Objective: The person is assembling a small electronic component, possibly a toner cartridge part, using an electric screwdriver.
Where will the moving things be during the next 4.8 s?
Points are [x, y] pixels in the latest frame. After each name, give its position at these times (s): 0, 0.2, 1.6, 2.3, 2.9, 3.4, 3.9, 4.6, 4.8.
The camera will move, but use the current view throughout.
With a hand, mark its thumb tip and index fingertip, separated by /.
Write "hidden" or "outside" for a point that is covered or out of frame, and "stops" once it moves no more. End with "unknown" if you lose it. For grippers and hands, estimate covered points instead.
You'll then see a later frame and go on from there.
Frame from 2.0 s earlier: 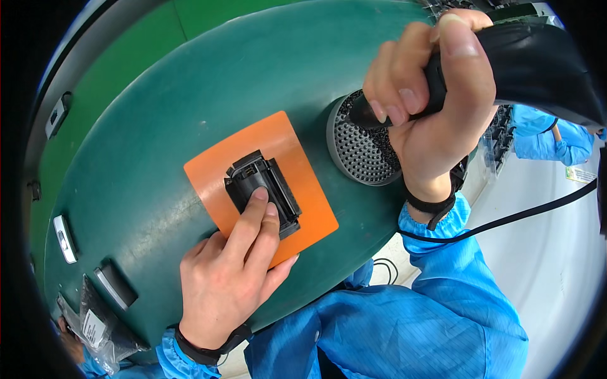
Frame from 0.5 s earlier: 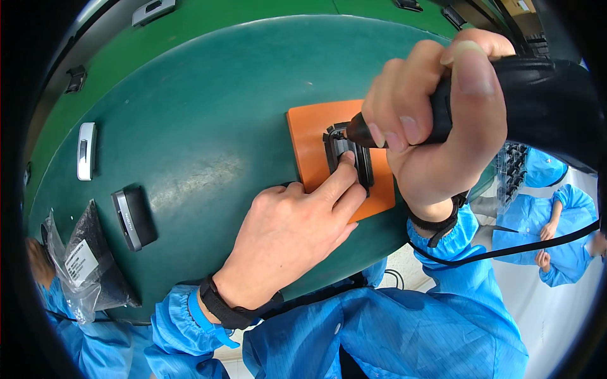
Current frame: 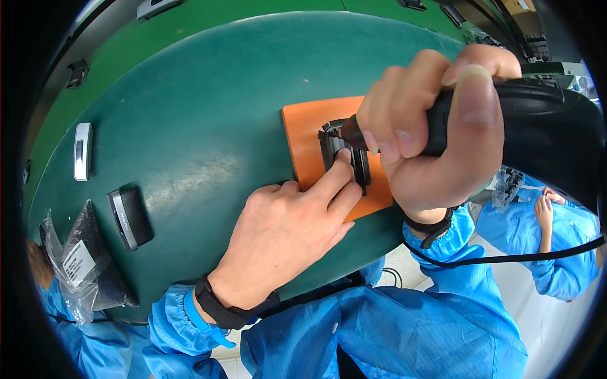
black electric screwdriver: [512, 128] [505, 131] [530, 116] [515, 135] [487, 192] [477, 204] [546, 159] [528, 115] [530, 113]
black and silver plastic housing: [343, 155] [342, 155] [324, 167] [340, 160] [347, 153] [349, 152] [336, 162] [329, 161] [328, 163]
left hand: [337, 229]/[339, 189] [335, 227]/[336, 190] [327, 233]/[332, 181] [331, 231]/[331, 182] [336, 229]/[335, 182] [338, 228]/[335, 186] [336, 229]/[334, 182] stops
right hand: [488, 76]/[448, 61] [469, 96]/[414, 79] [529, 98]/[503, 84] [561, 126]/[541, 106] [534, 184]/[501, 160] [515, 209]/[481, 181] [585, 153]/[572, 140] [514, 82]/[504, 85] [506, 77]/[502, 83]

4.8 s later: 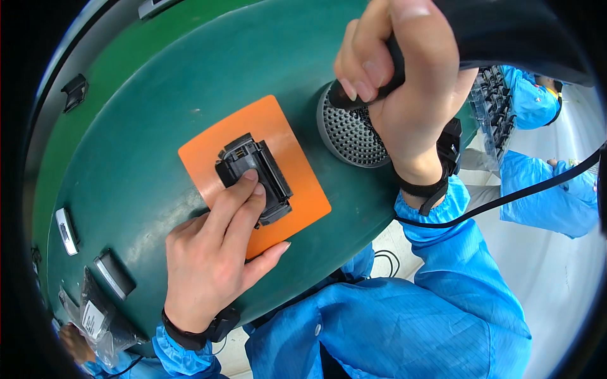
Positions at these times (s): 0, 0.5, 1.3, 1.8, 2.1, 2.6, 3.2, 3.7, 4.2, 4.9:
black electric screwdriver: [474, 38] [405, 228] [308, 212] [295, 244] [370, 229] [517, 101] [485, 89] [481, 90] [488, 102] [479, 92]
black and silver plastic housing: [252, 179] [271, 161] [272, 155] [271, 152] [267, 147] [283, 169] [103, 112] [85, 80] stops
black and silver plastic housing: [159, 6] [159, 6] [159, 6] [159, 6] [159, 6] [159, 6] [159, 6] [159, 6] outside [244, 176]
left hand: [273, 243]/[255, 196] [281, 239]/[259, 193] [288, 235]/[256, 184] [281, 225]/[256, 188] [280, 222]/[251, 185] [250, 211]/[260, 189] [75, 120]/[86, 104] [77, 61]/[74, 64] outside [215, 199]/[219, 177]
right hand: outside/[411, 10] [583, 181]/[409, 273] [431, 127]/[217, 218] [302, 174]/[210, 208] [264, 213]/[237, 172] [527, 78]/[516, 75] [481, 67]/[476, 66] [473, 69]/[472, 67] [482, 81]/[477, 81] [484, 71]/[475, 77]

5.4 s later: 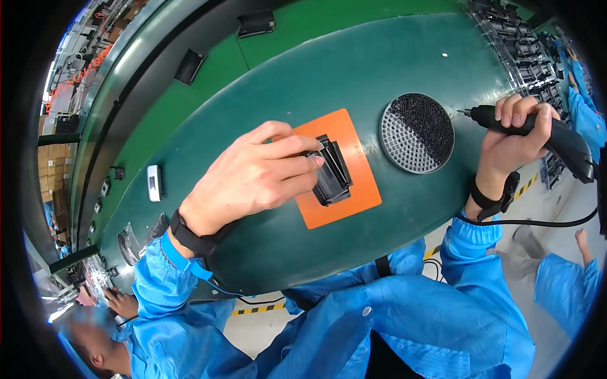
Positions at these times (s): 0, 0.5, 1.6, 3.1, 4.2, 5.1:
black electric screwdriver: [531, 128] [544, 147] [496, 165] [381, 197] [488, 109] [474, 97]
left hand: [300, 182]/[307, 174] [322, 234]/[321, 185] [327, 231]/[321, 182] [323, 230]/[324, 182] [326, 229]/[324, 182] [321, 232]/[319, 183]
right hand: [545, 108]/[534, 113] [575, 134]/[555, 123] [521, 154]/[492, 131] [422, 217]/[374, 185] [525, 79]/[475, 66] unknown

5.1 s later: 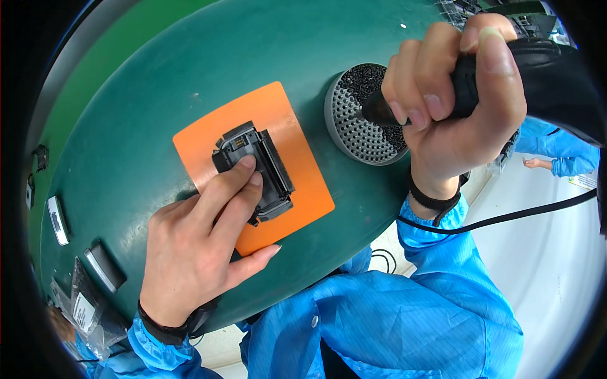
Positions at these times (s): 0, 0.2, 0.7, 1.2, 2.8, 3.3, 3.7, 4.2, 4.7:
black electric screwdriver: [504, 77] [499, 73] [370, 48] [311, 80] [503, 93] [518, 77] [379, 39] [281, 92] [255, 93]
black and silver plastic housing: [251, 171] [252, 172] [259, 164] [263, 165] [247, 174] [254, 168] [262, 165] stops
left hand: [259, 249]/[245, 189] [260, 248]/[248, 189] [261, 248]/[253, 188] [264, 250]/[255, 190] [262, 248]/[246, 186] [261, 247]/[251, 182] [272, 254]/[261, 189] [271, 252]/[257, 193] [272, 251]/[256, 196]

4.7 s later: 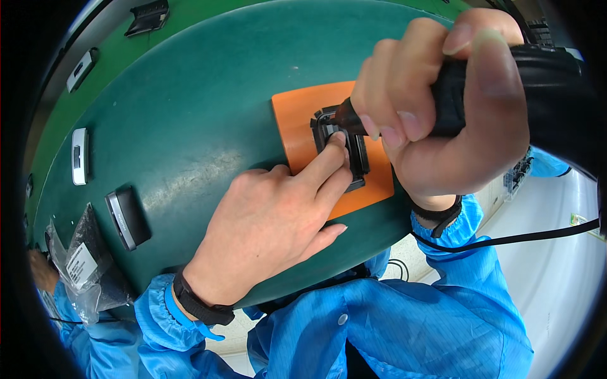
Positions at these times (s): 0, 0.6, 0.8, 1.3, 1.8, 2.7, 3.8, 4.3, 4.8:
black electric screwdriver: [488, 95] [519, 129] [528, 113] [537, 132] [526, 129] [521, 168] [513, 213] [540, 176] [542, 190]
black and silver plastic housing: [340, 146] [346, 145] [338, 147] [308, 154] [307, 156] [337, 141] [344, 136] [339, 132] [342, 161]
left hand: [325, 231]/[329, 174] [335, 230]/[324, 185] [327, 230]/[325, 178] [313, 229]/[320, 161] [322, 227]/[317, 161] [322, 218]/[328, 155] [336, 209]/[330, 155] [326, 203]/[322, 161] [339, 166]/[339, 171]
right hand: [517, 60]/[460, 46] [434, 86]/[400, 55] [534, 91]/[494, 61] [545, 118]/[526, 102] [538, 115]/[518, 101] [573, 155]/[552, 137] [491, 177]/[454, 147] [514, 163]/[489, 141] [551, 175]/[544, 170]

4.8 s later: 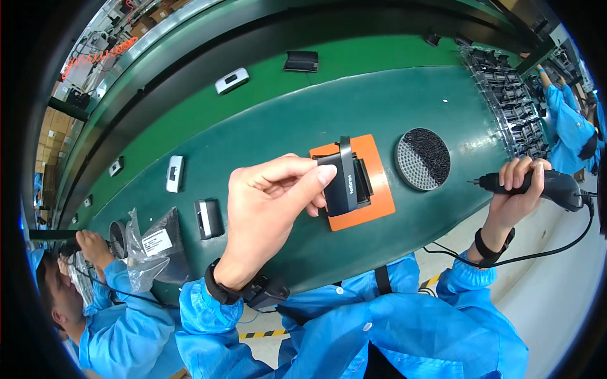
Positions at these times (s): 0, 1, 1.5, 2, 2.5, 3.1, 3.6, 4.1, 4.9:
black electric screwdriver: [536, 185] [519, 163] [514, 164] [525, 168] [524, 168] [525, 162] [479, 126] [474, 124] [464, 121]
black and silver plastic housing: [340, 178] [174, 116] [187, 101] stops
black and silver plastic housing: [231, 81] [231, 81] [258, 57] [362, 178] [358, 183] [344, 187] [340, 190] [341, 190] [350, 186]
left hand: [329, 174]/[332, 179] [166, 103]/[164, 102] [259, 67]/[241, 55] [325, 185]/[336, 177] [321, 193]/[331, 184] [338, 233]/[351, 200] [338, 241]/[339, 198] [341, 239]/[344, 197] [339, 243]/[347, 200]
right hand: [541, 167]/[533, 166] [511, 141]/[511, 145] [511, 145]/[510, 145] [515, 142]/[520, 141] [514, 144]/[518, 143] [542, 150]/[529, 139] [472, 103]/[450, 100] unknown

